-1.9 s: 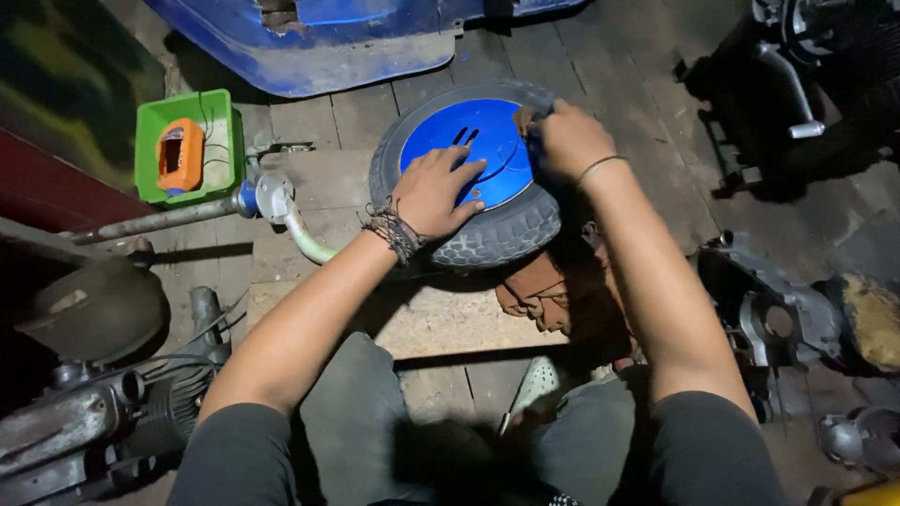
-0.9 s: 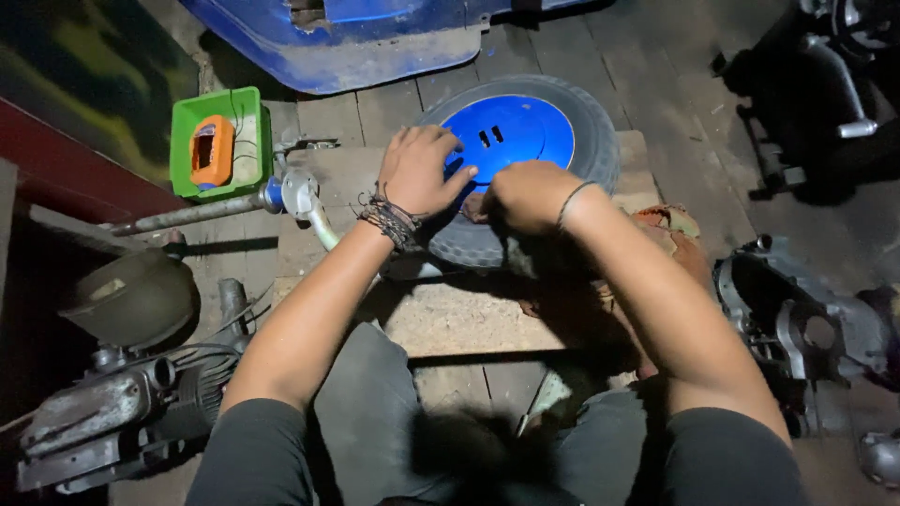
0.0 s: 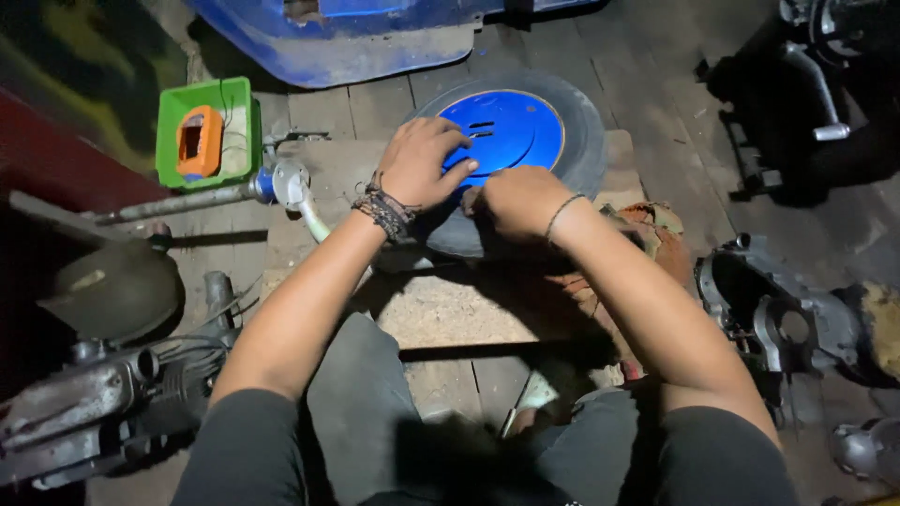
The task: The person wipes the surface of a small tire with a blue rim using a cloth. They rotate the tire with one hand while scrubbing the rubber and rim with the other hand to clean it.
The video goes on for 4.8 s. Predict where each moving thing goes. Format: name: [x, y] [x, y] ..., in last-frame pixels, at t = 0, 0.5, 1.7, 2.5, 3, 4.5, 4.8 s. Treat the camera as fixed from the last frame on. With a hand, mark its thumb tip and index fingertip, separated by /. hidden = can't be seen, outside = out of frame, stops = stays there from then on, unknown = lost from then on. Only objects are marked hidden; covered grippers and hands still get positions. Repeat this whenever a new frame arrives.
brown and green cloth: [633, 253] [587, 263] [594, 261] [593, 266] [605, 251] [606, 200] [607, 202]
left hand: [473, 166]/[468, 148] [464, 166]/[458, 145] [448, 138]/[447, 130] [492, 175]/[492, 159] [497, 187]/[494, 156] [501, 180]/[505, 163] [509, 168]/[494, 171]
right hand: [499, 215]/[502, 213] [586, 149]/[598, 141] [613, 147]/[572, 114] [552, 183]/[531, 152] [642, 142]/[593, 127] [623, 90]/[621, 84] [629, 101]/[625, 95]

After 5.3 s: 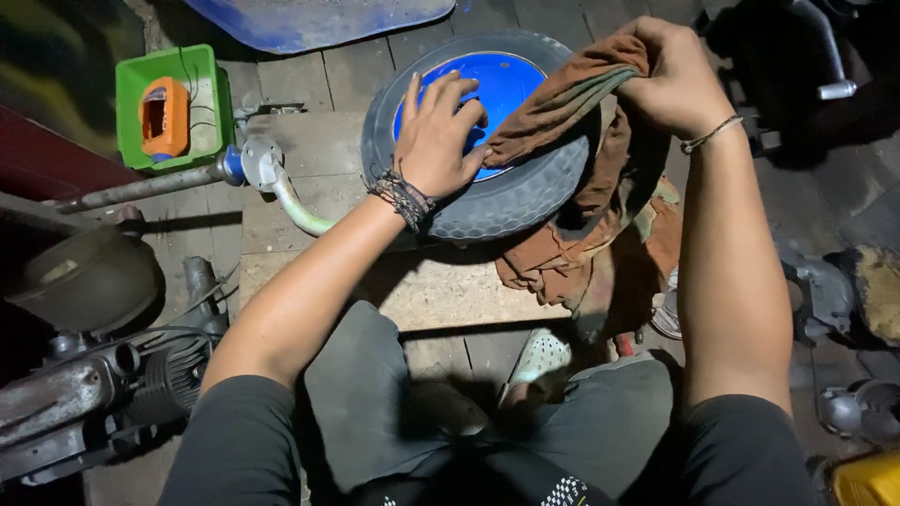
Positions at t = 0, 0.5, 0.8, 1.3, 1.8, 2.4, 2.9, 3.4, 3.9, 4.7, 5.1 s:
brown and green cloth: [602, 180] [600, 180] [570, 197] [597, 195] [588, 185] [570, 207] [570, 206] [587, 218] [538, 220] [560, 216] [585, 211]
left hand: [484, 141]/[479, 126] [506, 147]/[512, 89] [425, 154]/[440, 79] [490, 150]/[501, 76] [466, 161]/[495, 112] [433, 150]/[416, 65] [427, 148]/[437, 72] [518, 149]/[542, 93] [387, 144]/[381, 84] [421, 139]/[388, 70] [514, 150]/[527, 82]
right hand: [623, 72]/[615, 60] [626, 76]/[611, 66] [555, 136]/[553, 108] [617, 107]/[612, 98] [603, 103]/[595, 88] [561, 143]/[547, 122] [559, 141]/[545, 111] [581, 135]/[583, 110] [509, 168]/[503, 128] [529, 160]/[527, 100] [588, 136]/[581, 113]

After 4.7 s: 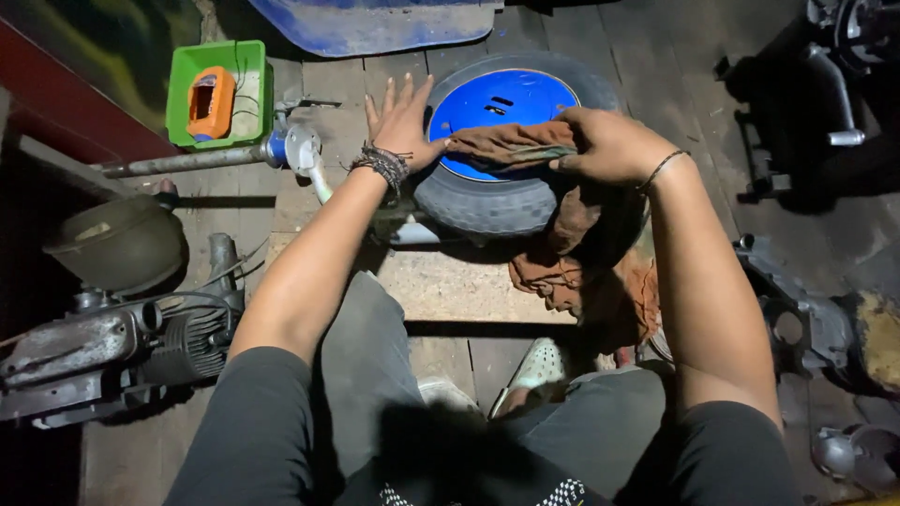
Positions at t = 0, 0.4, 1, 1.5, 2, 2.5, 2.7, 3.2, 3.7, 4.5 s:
brown and green cloth: [577, 222] [600, 220] [595, 217] [617, 193] [485, 224] [619, 196] [645, 188] [584, 208] [558, 232] [650, 205]
left hand: [454, 141]/[431, 76] [539, 160]/[558, 99] [452, 157]/[461, 113] [464, 139]/[461, 119] [463, 152]/[455, 113] [495, 145]/[449, 135] [489, 146]/[453, 114] [501, 148]/[481, 110] [490, 156]/[483, 104] [442, 141]/[442, 105]
right hand: [554, 167]/[557, 114] [610, 151]/[605, 130] [584, 159]/[583, 109] [692, 42]/[691, 30] [498, 159]/[503, 135] [740, 62]/[716, 78] [835, 12]/outside [608, 47]/[596, 36] [536, 103]/[525, 100] [896, 32]/[850, 54]

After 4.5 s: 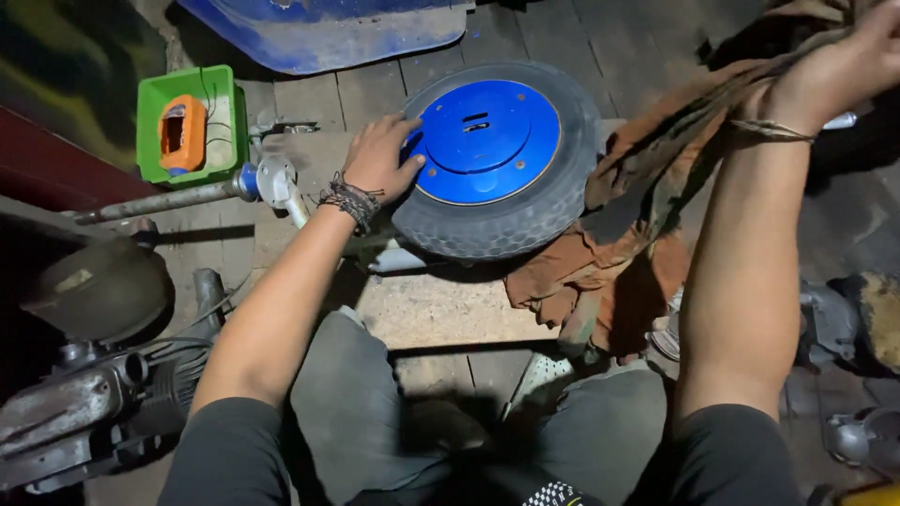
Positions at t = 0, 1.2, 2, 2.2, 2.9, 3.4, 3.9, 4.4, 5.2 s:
small tire with blue rim: [492, 155] [483, 158] [476, 170] [478, 171] [484, 164] [475, 174] [481, 168] [478, 170] [484, 164]
brown and green cloth: [644, 204] [564, 225] [578, 285] [596, 306] [605, 280] [593, 302] [603, 275] [573, 302] [607, 280]
left hand: [424, 156]/[420, 118] [420, 156]/[409, 139] [397, 160]/[380, 135] [393, 163]/[379, 138] [388, 167]/[372, 140] [392, 165]/[383, 139] [378, 153]/[367, 128] [363, 150]/[352, 122] [432, 120]/[426, 97]
right hand: [891, 8]/[843, 34] [567, 106]/[587, 109] [574, 130]/[580, 115] [504, 261]/[497, 232] [477, 277]/[474, 249] [550, 218]/[568, 183] [477, 238]/[473, 224] [425, 270]/[413, 251] [732, 269]/[735, 262]

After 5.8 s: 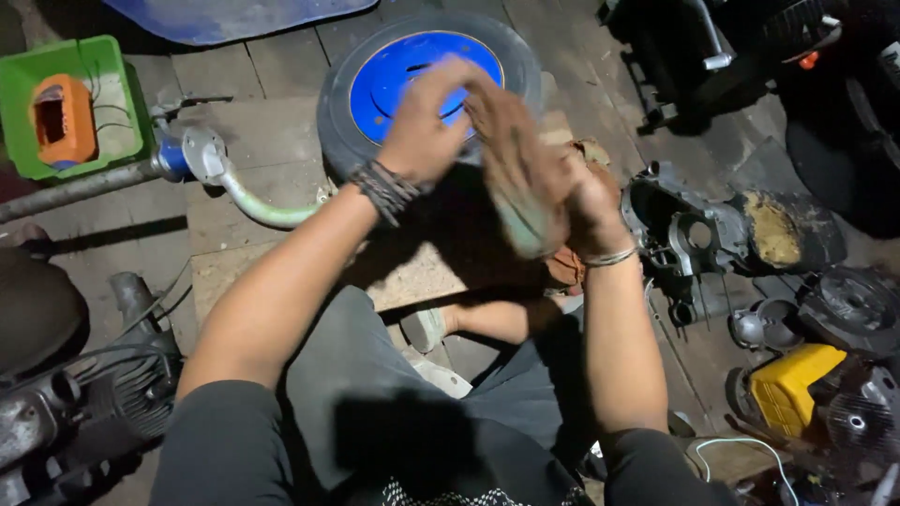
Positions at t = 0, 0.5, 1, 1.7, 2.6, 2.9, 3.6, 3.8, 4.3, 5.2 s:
brown and green cloth: [520, 176] [536, 139] [583, 152] [589, 198] [575, 207] [581, 211] [569, 228] [569, 231] [571, 235] [607, 189]
left hand: [461, 107]/[493, 87] [378, 14]/[376, 35] [441, 78]/[435, 78] [445, 97]/[435, 63] [428, 79]/[409, 82] [429, 85]/[413, 84] [436, 101]/[418, 95] [436, 101]/[418, 96] [436, 104]/[420, 97] [452, 132]/[451, 92]
right hand: [567, 153]/[534, 147] [595, 204]/[592, 181] [657, 191]/[674, 190] [508, 92]/[514, 75] [494, 86]/[496, 79] [483, 91]/[494, 83] [478, 108]/[482, 92] [476, 110]/[480, 94] [475, 110]/[478, 96] [554, 60]/[583, 31]

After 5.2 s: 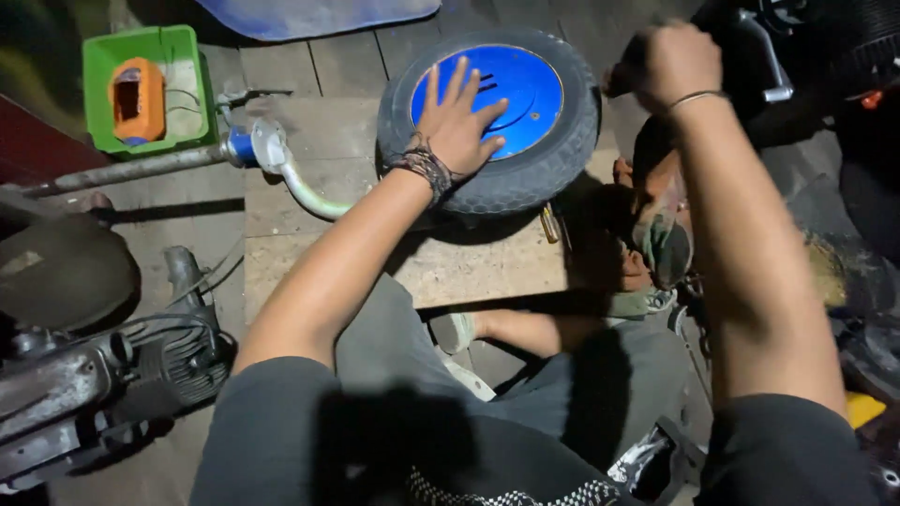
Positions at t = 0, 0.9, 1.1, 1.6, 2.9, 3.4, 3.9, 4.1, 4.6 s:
brown and green cloth: [652, 211] [629, 240] [617, 245] [615, 246] [611, 246] [608, 246] [616, 235] [640, 240] [621, 247]
left hand: [505, 141]/[508, 102] [355, 74]/[351, 97] [361, 76]/[354, 93] [368, 73]/[357, 86] [369, 73]/[351, 72] [369, 73]/[356, 76] [361, 71]/[349, 76] [371, 63]/[352, 62] [541, 202]/[533, 159]
right hand: [613, 78]/[644, 52] [550, 105]/[577, 90] [543, 114]/[561, 97] [535, 112]/[551, 102] [544, 110]/[555, 100] [538, 117]/[555, 108] [594, 97]/[608, 97] [591, 211]/[596, 235] [530, 287]/[535, 285]

